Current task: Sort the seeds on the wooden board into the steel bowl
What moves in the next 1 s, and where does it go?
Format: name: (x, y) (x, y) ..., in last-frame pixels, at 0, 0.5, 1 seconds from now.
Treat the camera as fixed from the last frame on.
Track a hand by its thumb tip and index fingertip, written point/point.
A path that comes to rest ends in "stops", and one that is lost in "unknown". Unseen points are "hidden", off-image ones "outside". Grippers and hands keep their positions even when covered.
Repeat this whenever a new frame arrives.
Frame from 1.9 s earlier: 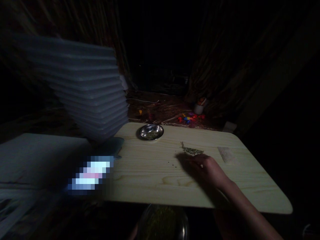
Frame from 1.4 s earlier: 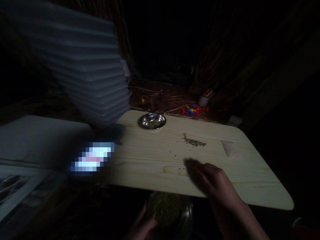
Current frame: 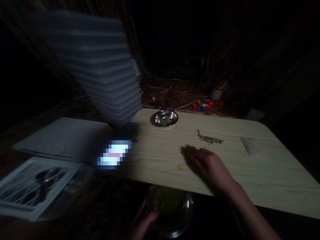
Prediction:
large steel bowl of green beans: (169, 209) (169, 206) (176, 207)
thin sorting stick: hidden (215, 145) (207, 152)
left hand: (155, 207)/(153, 196) (151, 210)/(152, 198) (162, 212)/(162, 194)
right hand: (192, 158)/(188, 160) (218, 150)/(214, 148) (212, 161)/(207, 157)

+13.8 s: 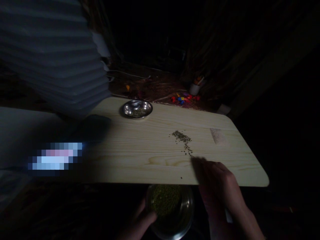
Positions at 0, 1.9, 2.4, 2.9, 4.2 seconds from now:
large steel bowl of green beans: (170, 210) hidden (160, 203) (167, 208) (168, 206)
thin sorting stick: (199, 159) (197, 153) (191, 166) (194, 175) (190, 171)
right hand: (208, 172)/(201, 165) (200, 161)/(195, 158) (203, 179)/(196, 176) (201, 182)/(195, 183) (195, 179)/(188, 180)

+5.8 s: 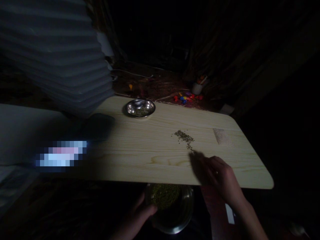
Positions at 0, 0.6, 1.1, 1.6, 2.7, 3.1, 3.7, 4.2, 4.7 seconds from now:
thin sorting stick: (198, 153) (198, 156) (185, 177) (196, 153) (200, 164) (200, 166) (198, 163) (202, 158) (196, 168)
right hand: (206, 165)/(203, 168) (204, 167)/(201, 172) (188, 184)/(183, 189) (203, 166)/(200, 170) (206, 171)/(203, 174) (206, 171)/(202, 172) (204, 168)/(203, 174) (208, 163)/(204, 162) (202, 173)/(200, 178)

